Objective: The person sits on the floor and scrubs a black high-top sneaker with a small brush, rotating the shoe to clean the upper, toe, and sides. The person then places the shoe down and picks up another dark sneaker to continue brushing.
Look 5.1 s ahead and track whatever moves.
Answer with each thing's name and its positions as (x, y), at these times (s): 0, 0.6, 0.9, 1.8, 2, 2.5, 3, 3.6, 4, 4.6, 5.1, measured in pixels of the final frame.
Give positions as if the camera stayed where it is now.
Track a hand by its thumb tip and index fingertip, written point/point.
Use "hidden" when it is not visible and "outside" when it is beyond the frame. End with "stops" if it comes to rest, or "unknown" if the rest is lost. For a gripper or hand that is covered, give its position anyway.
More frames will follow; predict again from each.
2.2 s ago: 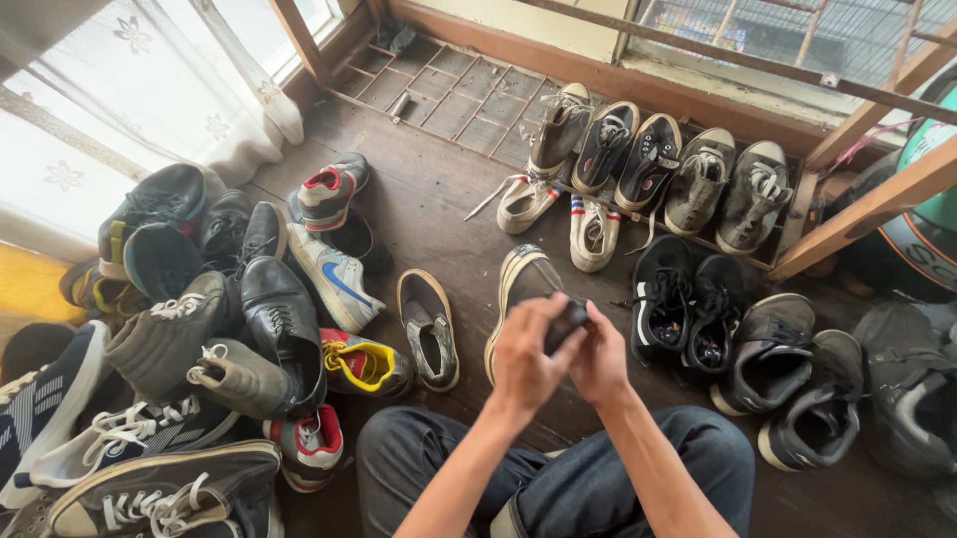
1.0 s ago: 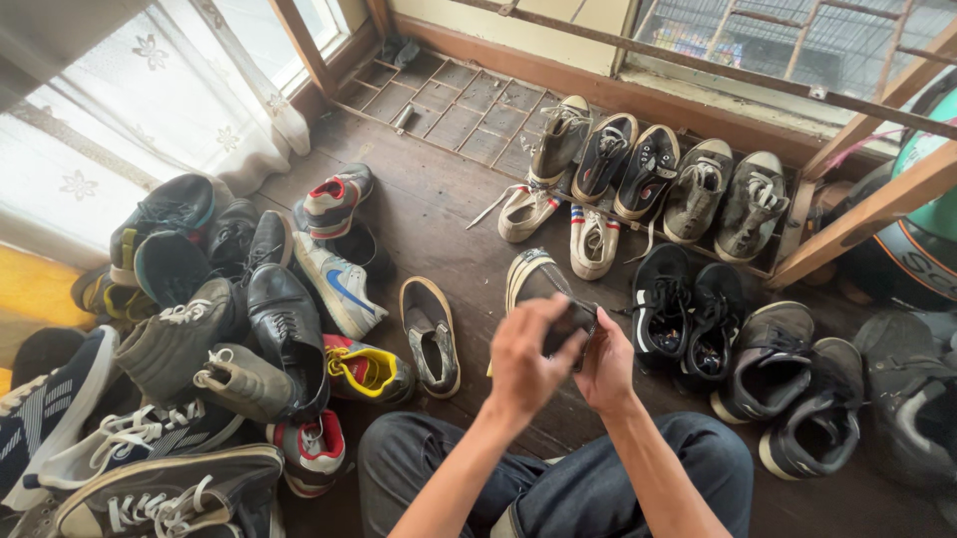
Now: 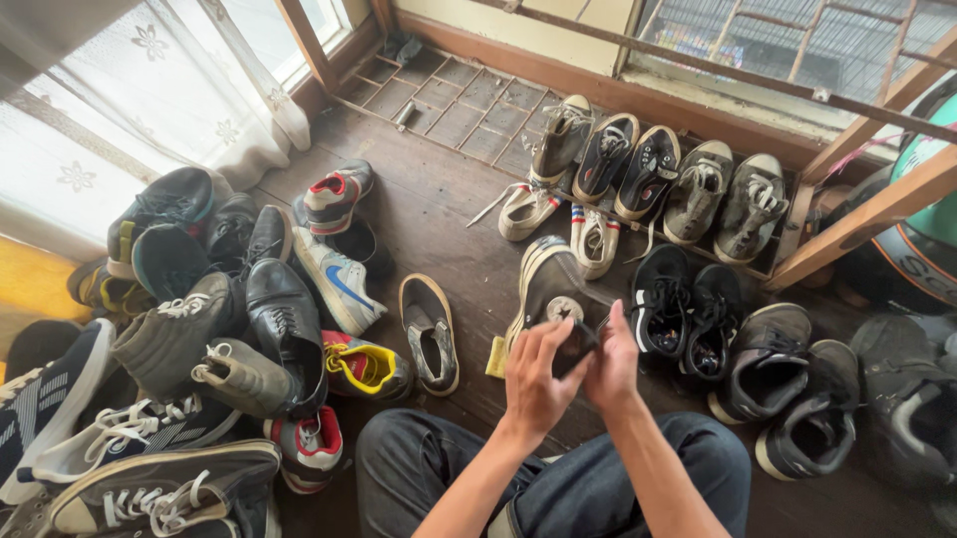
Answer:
black Converse high-top sneaker: (555, 296) (558, 295) (555, 306) (564, 300) (564, 298) (567, 298) (558, 325) (549, 328) (548, 294) (550, 298) (534, 294)
small black shoe brush: (570, 347) (563, 351) (547, 308) (546, 347) (536, 336) (532, 331) (528, 296) (513, 282) (560, 327) (556, 318) (571, 329)
left hand: (590, 356)/(568, 319) (583, 355)/(557, 319) (565, 311)/(538, 280) (564, 349)/(531, 325) (554, 334)/(523, 312) (548, 330)/(519, 308) (547, 296)/(515, 272) (532, 280)/(499, 259) (576, 333)/(551, 298) (574, 322)/(548, 289) (584, 340)/(567, 298)
right hand: (620, 304)/(578, 300) (621, 308)/(584, 298) (595, 309)/(571, 301) (619, 303)/(588, 289) (619, 302)/(587, 287) (622, 302)/(592, 288) (601, 309)/(569, 299) (596, 311)/(564, 303) (606, 308)/(578, 301) (600, 311)/(578, 306) (600, 313)/(572, 311)

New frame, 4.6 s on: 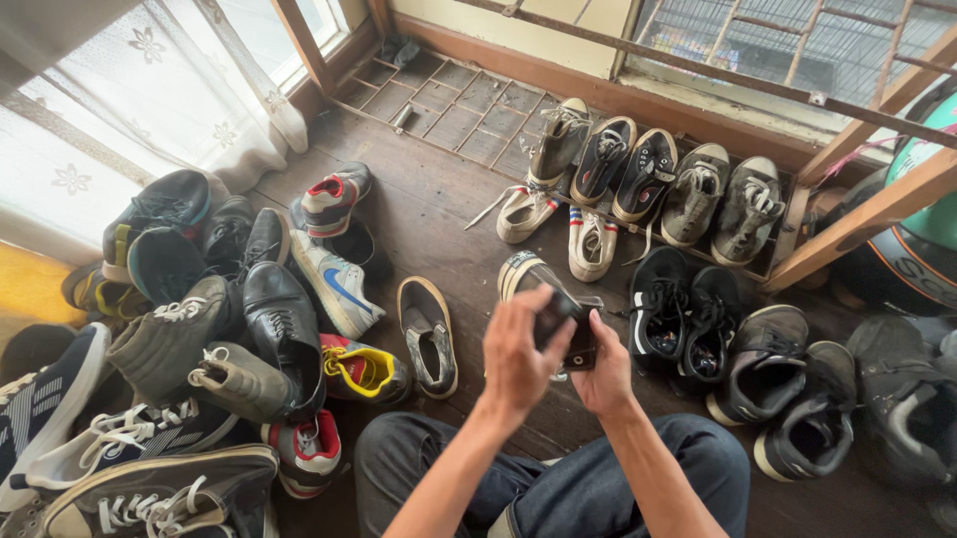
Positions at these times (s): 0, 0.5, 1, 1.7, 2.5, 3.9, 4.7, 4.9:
black Converse high-top sneaker: (547, 299) (531, 295) (541, 332) (546, 333) (536, 319) (543, 316) (543, 314) (526, 308)
small black shoe brush: (553, 318) (569, 329) (521, 312) (515, 324) (486, 303) (499, 312) (509, 316) (567, 353)
left hand: (571, 322)/(545, 290) (581, 341)/(564, 299) (535, 317)/(511, 287) (527, 328)/(507, 299) (500, 304)/(476, 278) (514, 311)/(489, 283) (523, 316)/(498, 286) (580, 366)/(564, 321)
right hand: (597, 311)/(575, 306) (597, 313)/(569, 311) (572, 325)/(547, 324) (557, 344)/(540, 332) (556, 353)/(543, 345) (564, 361)/(545, 331) (567, 356)/(546, 336) (574, 347)/(558, 349)

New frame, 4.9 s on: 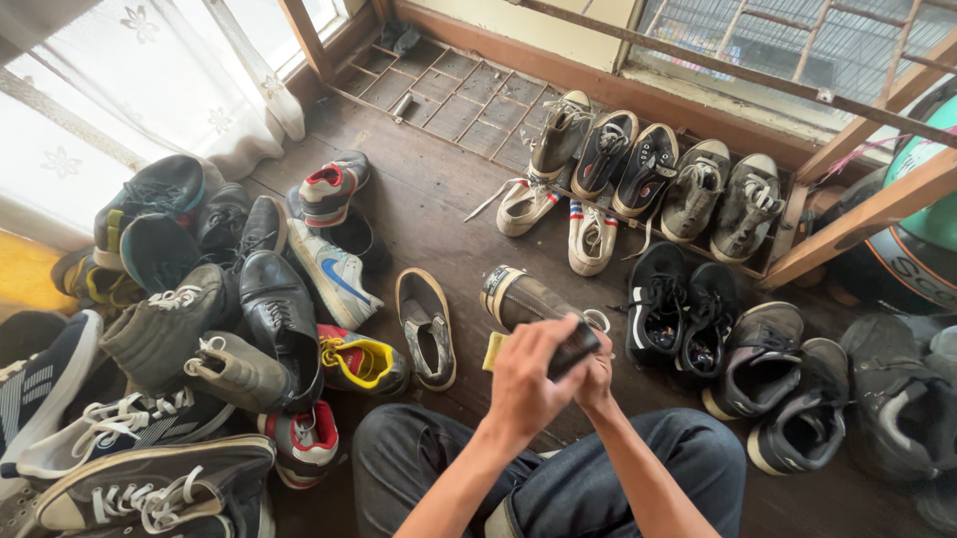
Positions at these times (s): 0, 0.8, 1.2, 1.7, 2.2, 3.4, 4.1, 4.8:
black Converse high-top sneaker: (529, 303) (549, 322) (553, 324) (567, 321) (561, 356) (529, 279) (539, 272) (546, 266)
small black shoe brush: (573, 350) (507, 329) (519, 320) (485, 342) (490, 347) (492, 307) (532, 332) (573, 357)
left hand: (585, 363)/(570, 318) (524, 327)/(494, 305) (537, 319)/(506, 301) (501, 326)/(485, 297) (525, 351)/(510, 300) (512, 309)/(486, 277) (555, 338)/(545, 299) (581, 379)/(584, 336)
right hand: (577, 344)/(560, 345) (594, 324)/(577, 307) (595, 320)/(576, 304) (622, 308)/(601, 292) (620, 309)/(601, 302) (575, 308)/(555, 310) (584, 298)/(566, 301) (588, 295)/(572, 298)

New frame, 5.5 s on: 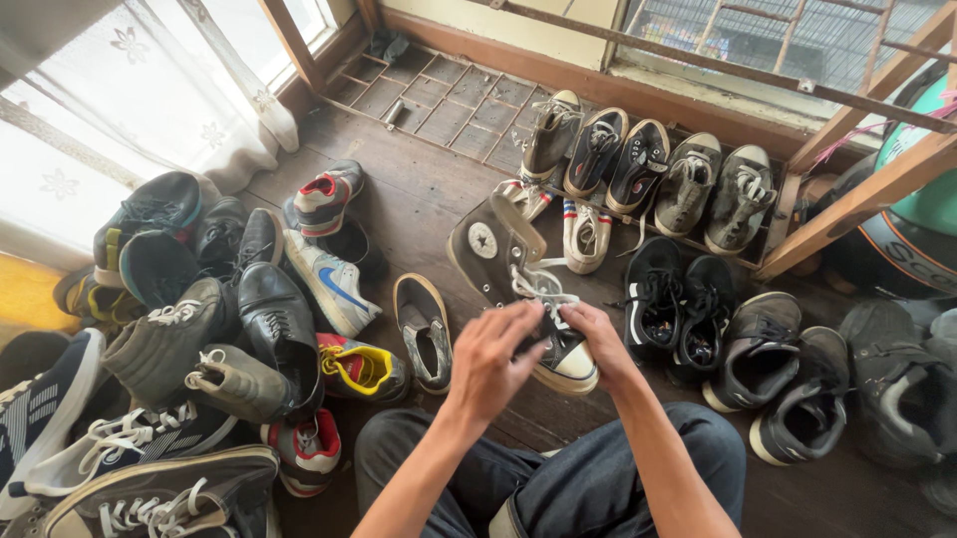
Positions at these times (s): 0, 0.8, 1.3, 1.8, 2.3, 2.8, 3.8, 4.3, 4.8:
black Converse high-top sneaker: (520, 284) (522, 282) (529, 280) (537, 271) (529, 272) (528, 270) (518, 297) (505, 309) (511, 395)
small black shoe brush: (531, 332) (522, 332) (502, 308) (516, 318) (537, 343) (547, 355) (489, 297) (469, 326) (452, 391)
left hand: (543, 346)/(538, 304) (537, 339)/(525, 307) (518, 316)/(500, 282) (534, 320)/(517, 287) (552, 351)/(543, 314) (561, 368)/(555, 330) (509, 304)/(491, 268) (502, 345)/(466, 280) (458, 420)/(447, 381)
right hand: (565, 307)/(550, 307) (570, 302)/(553, 303) (574, 300)/(557, 301) (580, 299)/(563, 301) (576, 299)/(561, 301) (577, 301)/(562, 301) (563, 309)/(549, 314) (554, 316)/(537, 315) (544, 376)/(517, 371)

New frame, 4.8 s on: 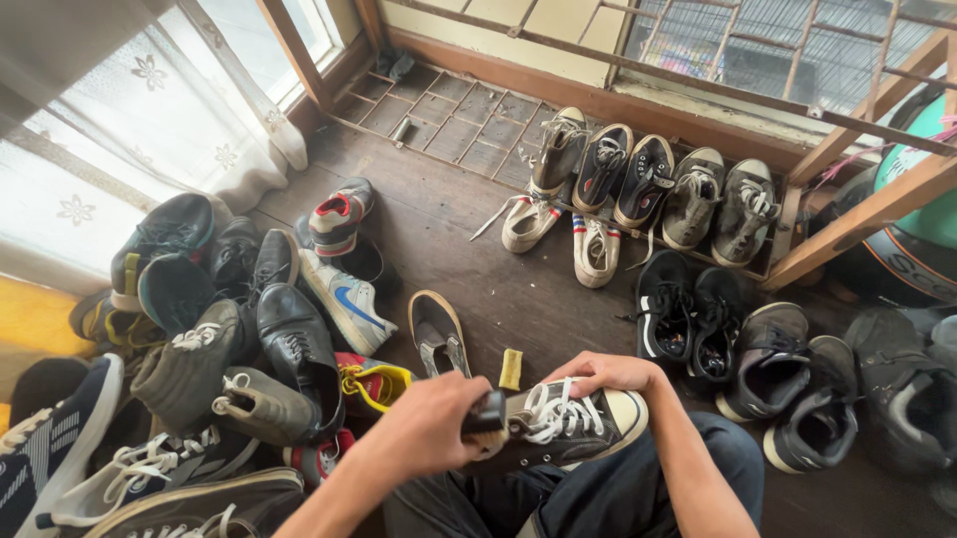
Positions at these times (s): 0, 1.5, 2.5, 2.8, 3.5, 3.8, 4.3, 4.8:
black Converse high-top sneaker: (565, 423) (375, 200) (306, 224) (304, 221) (177, 254) stops
small black shoe brush: (486, 414) (406, 283) (327, 496) (308, 487) (240, 472) (207, 479) (195, 483) (187, 492)
dark olive high-top sneaker with white laces: (282, 413) (282, 413) (282, 413) (282, 413) (282, 413) (282, 413) (142, 427) (210, 401)
left hand: (493, 442)/(481, 405) (433, 287)/(407, 266) (361, 490)/(342, 475) (343, 479)/(326, 464) (247, 445)/(244, 440) (216, 451)/(216, 446) (211, 459)/(209, 458) (191, 468)/(200, 465)
right hand: (570, 396)/(541, 390) (431, 266)/(459, 243) (371, 253)/(420, 236) (368, 256)/(418, 236) (272, 347)/(297, 312) (256, 381)/(264, 361) (229, 423)/(237, 376) (277, 357)/(279, 351)

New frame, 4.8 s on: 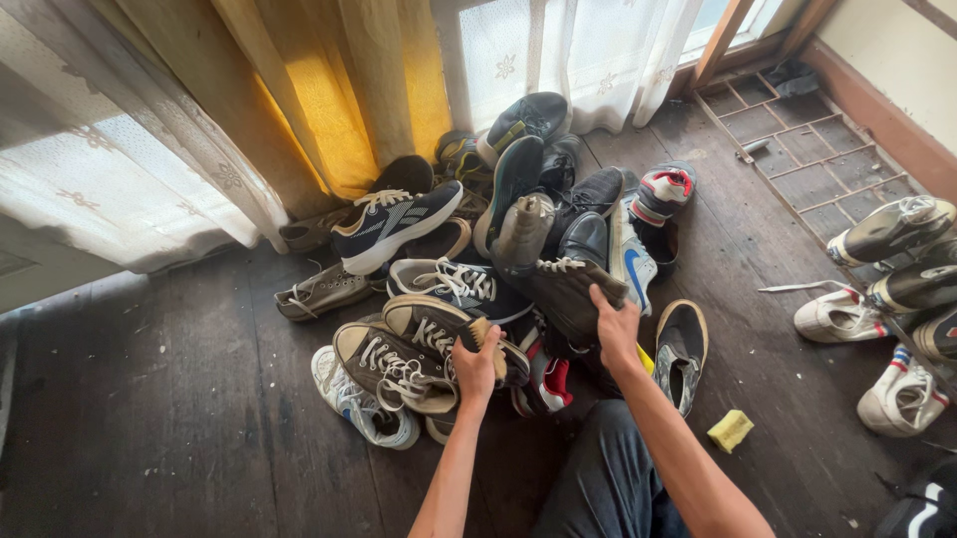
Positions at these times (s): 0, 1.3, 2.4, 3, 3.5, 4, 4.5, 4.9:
small black shoe brush: (480, 341) (461, 336) (509, 343) (611, 384) (666, 399) (759, 444) (922, 437) (938, 411)
dark olive high-top sneaker with white laces: (568, 296) (616, 244) (598, 258) (798, 337) (848, 362) (835, 378) (861, 377) (903, 399)
left hand: (495, 327)/(494, 327) (474, 320)/(475, 322) (532, 333)/(518, 332) (645, 375)/(624, 362) (703, 397)/(680, 379) (756, 428)/(767, 405) (941, 450)/(926, 402) (955, 420)/(947, 376)
right hand: (595, 286)/(591, 281) (656, 265)/(650, 267) (591, 283)/(603, 268) (808, 326)/(764, 313) (848, 354)/(791, 334) (845, 377)/(800, 360) (870, 387)/(823, 386) (928, 426)/(861, 400)

